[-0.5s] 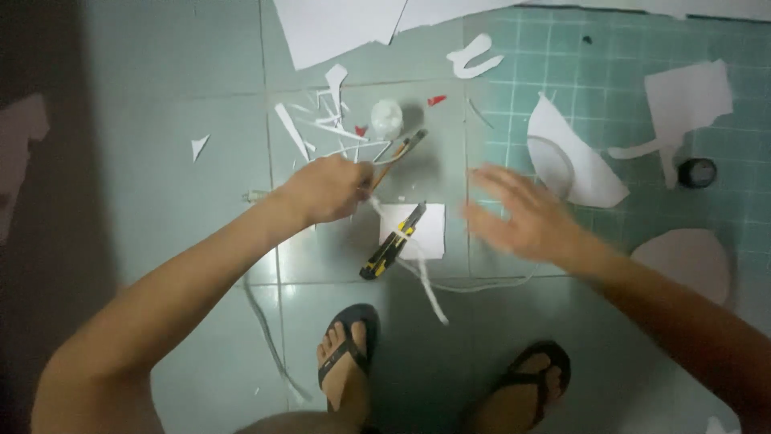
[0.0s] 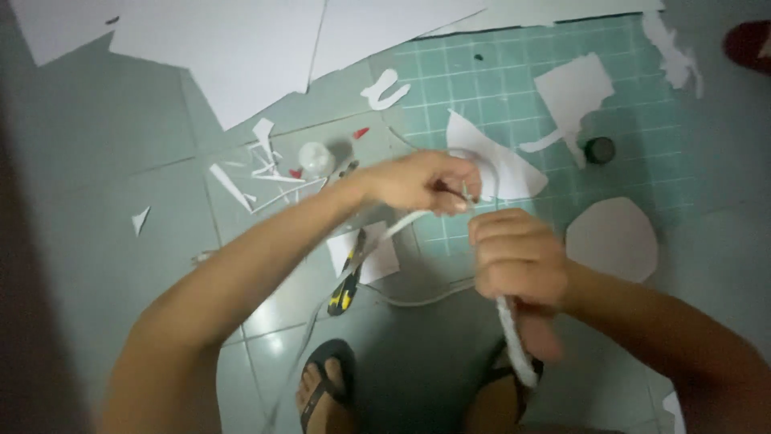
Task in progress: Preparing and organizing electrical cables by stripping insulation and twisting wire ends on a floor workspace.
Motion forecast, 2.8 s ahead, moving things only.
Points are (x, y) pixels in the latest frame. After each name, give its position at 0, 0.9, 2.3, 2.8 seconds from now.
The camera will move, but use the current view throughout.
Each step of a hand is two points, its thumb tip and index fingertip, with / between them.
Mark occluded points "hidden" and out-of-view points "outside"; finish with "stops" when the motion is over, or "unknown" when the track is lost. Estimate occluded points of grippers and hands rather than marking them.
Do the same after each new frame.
gray-white electrical cable: (404, 223) (369, 290) (365, 264) (417, 278)
left hand: (459, 209)/(470, 194) (425, 284)/(423, 269) (258, 243)/(259, 237) (334, 241)/(330, 247)
right hand: (475, 329)/(482, 301) (444, 279)/(438, 258) (387, 265)/(374, 242) (377, 211)/(365, 210)

